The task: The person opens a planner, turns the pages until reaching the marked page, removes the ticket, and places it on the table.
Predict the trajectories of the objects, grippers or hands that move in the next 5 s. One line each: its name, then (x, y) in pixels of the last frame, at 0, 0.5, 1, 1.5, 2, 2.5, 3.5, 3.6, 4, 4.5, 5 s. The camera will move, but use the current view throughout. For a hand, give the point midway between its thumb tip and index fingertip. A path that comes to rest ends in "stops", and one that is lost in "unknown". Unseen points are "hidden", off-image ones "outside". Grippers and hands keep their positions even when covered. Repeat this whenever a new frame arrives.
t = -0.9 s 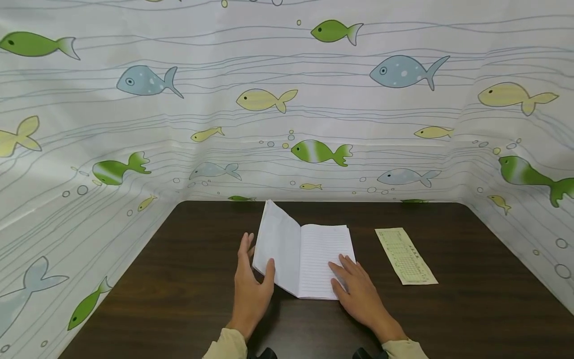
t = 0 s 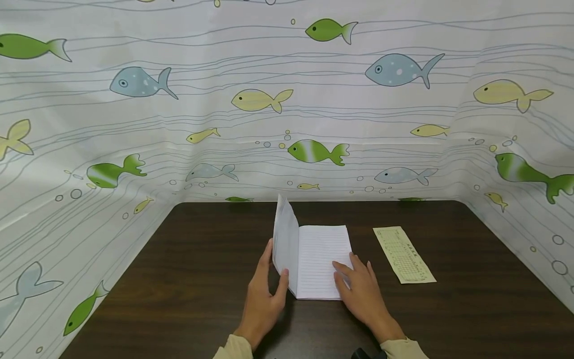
light blue notebook planner: (310, 257) (313, 258) (317, 259) (321, 256) (321, 255) (322, 253) (326, 254) (327, 255) (327, 256) stops
left hand: (275, 258) (279, 261) (289, 266) (298, 272) (301, 275) (302, 279) (308, 289) (308, 290) unknown
right hand: (330, 272) (333, 271) (338, 262) (340, 260) (340, 260) (340, 259) (353, 252) (355, 251) unknown

